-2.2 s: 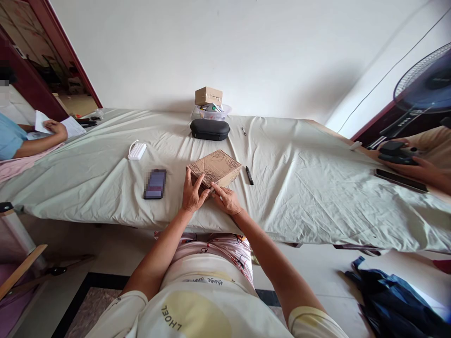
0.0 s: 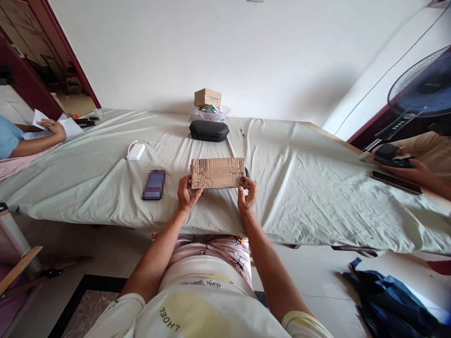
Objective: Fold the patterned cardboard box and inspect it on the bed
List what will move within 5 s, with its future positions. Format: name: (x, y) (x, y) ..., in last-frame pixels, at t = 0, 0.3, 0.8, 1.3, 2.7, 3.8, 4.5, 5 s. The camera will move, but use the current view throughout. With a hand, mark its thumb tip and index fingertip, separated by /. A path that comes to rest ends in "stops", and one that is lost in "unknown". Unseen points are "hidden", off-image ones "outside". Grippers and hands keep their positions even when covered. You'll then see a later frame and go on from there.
left hand: (200, 187)/(193, 176) (201, 184)/(192, 174) (198, 184)/(193, 173) (195, 184)/(192, 174) (191, 184)/(189, 183) (194, 181)/(194, 176) (207, 188)/(212, 177) (206, 187)/(205, 175)
right hand: (239, 186)/(242, 177) (235, 184)/(242, 172) (236, 183)/(243, 171) (192, 191)/(190, 177) (229, 187)/(229, 183) (239, 180)/(238, 181) (221, 185)/(217, 176) (233, 184)/(232, 176)

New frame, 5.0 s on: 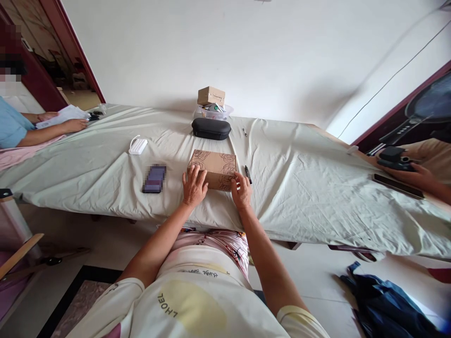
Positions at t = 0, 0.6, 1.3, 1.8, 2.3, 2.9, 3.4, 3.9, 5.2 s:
patterned cardboard box: (214, 168) (215, 166) (216, 169) (217, 169) (210, 164) (214, 164) (224, 170) (218, 171) (212, 167)
left hand: (206, 183)/(206, 171) (212, 187)/(205, 169) (207, 185)/(203, 168) (210, 186)/(200, 168) (207, 183)/(193, 165) (213, 185)/(191, 165) (210, 191)/(199, 167) (196, 176)/(195, 170) (214, 190)/(210, 173)
right hand: (233, 180)/(232, 173) (219, 186)/(216, 176) (237, 179)/(235, 172) (240, 178)/(239, 173) (222, 186)/(224, 186) (217, 189)/(213, 183) (238, 179)/(247, 167) (232, 183)/(244, 168) (214, 199)/(210, 190)

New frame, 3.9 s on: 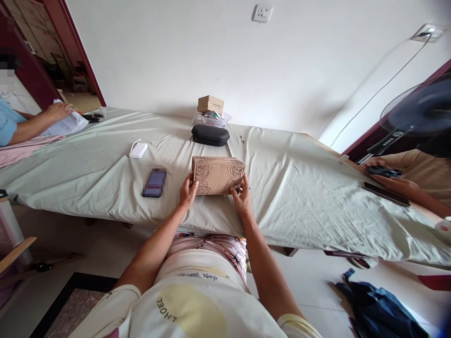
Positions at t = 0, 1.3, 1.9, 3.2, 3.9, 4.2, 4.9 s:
left hand: (196, 180)/(195, 174) (214, 195)/(209, 178) (201, 186)/(204, 175) (200, 186)/(200, 173) (199, 190)/(197, 182) (198, 189)/(196, 180) (196, 182)/(193, 175)
right hand: (231, 187)/(242, 173) (213, 204)/(209, 194) (234, 189)/(232, 180) unknown

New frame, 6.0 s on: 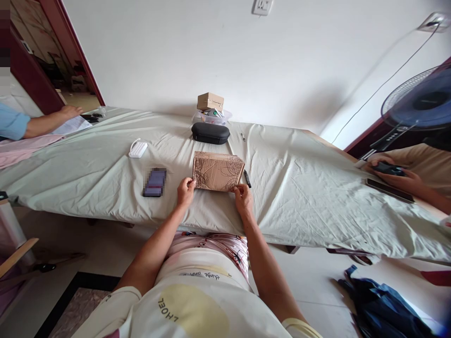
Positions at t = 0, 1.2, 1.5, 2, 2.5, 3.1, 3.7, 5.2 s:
left hand: (192, 181)/(192, 183) (199, 185)/(191, 177) (199, 189)/(191, 177) (199, 182)/(191, 176) (202, 184)/(189, 171) (204, 185)/(192, 174) (198, 180)/(189, 173) (188, 182)/(186, 181)
right hand: (235, 187)/(235, 187) (229, 189)/(234, 184) (227, 193)/(231, 187) (235, 187)/(239, 181) (235, 190)/(240, 181) (223, 192)/(238, 186) (229, 187)/(239, 181) (227, 188)/(234, 189)

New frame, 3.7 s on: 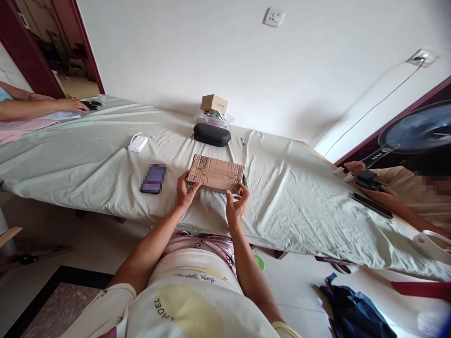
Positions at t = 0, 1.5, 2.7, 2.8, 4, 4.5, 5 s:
left hand: (198, 180)/(189, 172) (187, 181)/(186, 180) (200, 181)/(191, 171) (199, 179)/(191, 173) (212, 192)/(207, 175) (204, 187)/(205, 173) (204, 187)/(201, 174)
right hand: (229, 189)/(239, 185) (226, 190)/(232, 192) (229, 186)/(236, 180) (232, 185)/(237, 180) (214, 195)/(210, 184) (235, 185)/(235, 179) (235, 186)/(235, 182)

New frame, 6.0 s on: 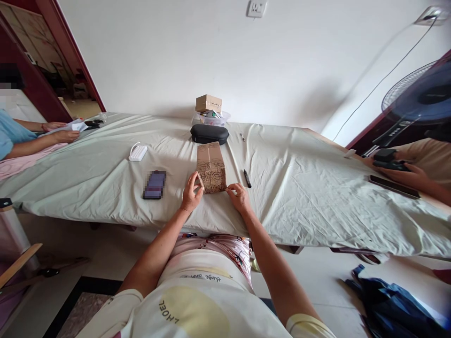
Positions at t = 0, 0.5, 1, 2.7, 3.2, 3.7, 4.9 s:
patterned cardboard box: (211, 168) (210, 168) (209, 167) (220, 174) (217, 171) (216, 175) (210, 172)
left hand: (201, 186)/(196, 172) (209, 191)/(191, 172) (210, 191)/(187, 171) (198, 181)/(196, 173) (203, 185)/(196, 171) (205, 186)/(199, 174) (196, 181)/(192, 180)
right hand: (226, 188)/(226, 191) (218, 198)/(212, 196) (218, 199)/(209, 194) (243, 184)/(248, 174) (235, 187)/(238, 176) (235, 185)/(238, 179) (229, 187)/(231, 179)

